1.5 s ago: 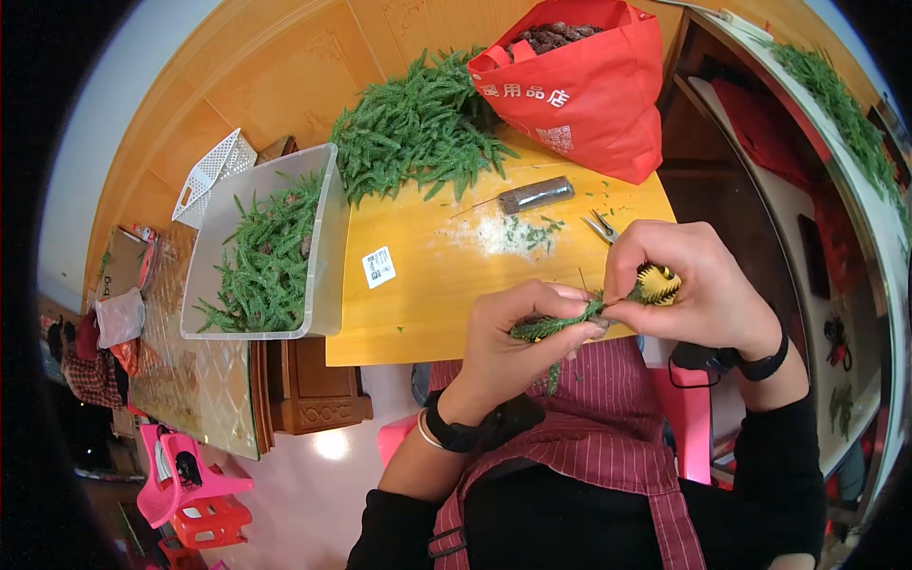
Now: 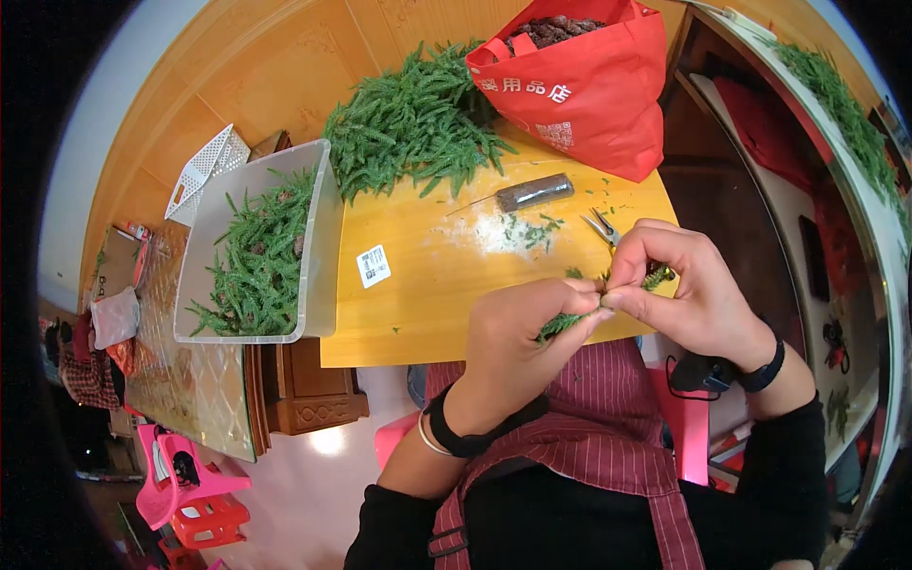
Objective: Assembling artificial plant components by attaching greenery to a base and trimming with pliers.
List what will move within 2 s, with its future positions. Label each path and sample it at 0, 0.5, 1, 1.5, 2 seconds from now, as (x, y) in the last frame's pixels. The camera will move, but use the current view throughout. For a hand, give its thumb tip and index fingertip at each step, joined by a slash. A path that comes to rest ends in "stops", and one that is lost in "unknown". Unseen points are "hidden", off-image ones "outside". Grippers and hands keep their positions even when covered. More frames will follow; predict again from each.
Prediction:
green artificial pine sprig: (567, 322) (560, 268) (570, 283) (581, 339) (548, 366)
yellow and black pliers: (613, 238) (613, 238) (624, 249) (677, 270) (645, 333)
left hand: (600, 314)/(587, 306) (567, 285)/(548, 277) (568, 298)/(552, 281) (562, 357)/(554, 328) (530, 388)/(527, 350)
right hand: (615, 302)/(628, 288) (640, 259)/(635, 233) (645, 276)/(650, 251) (741, 310)/(684, 286) (675, 383)/(668, 357)

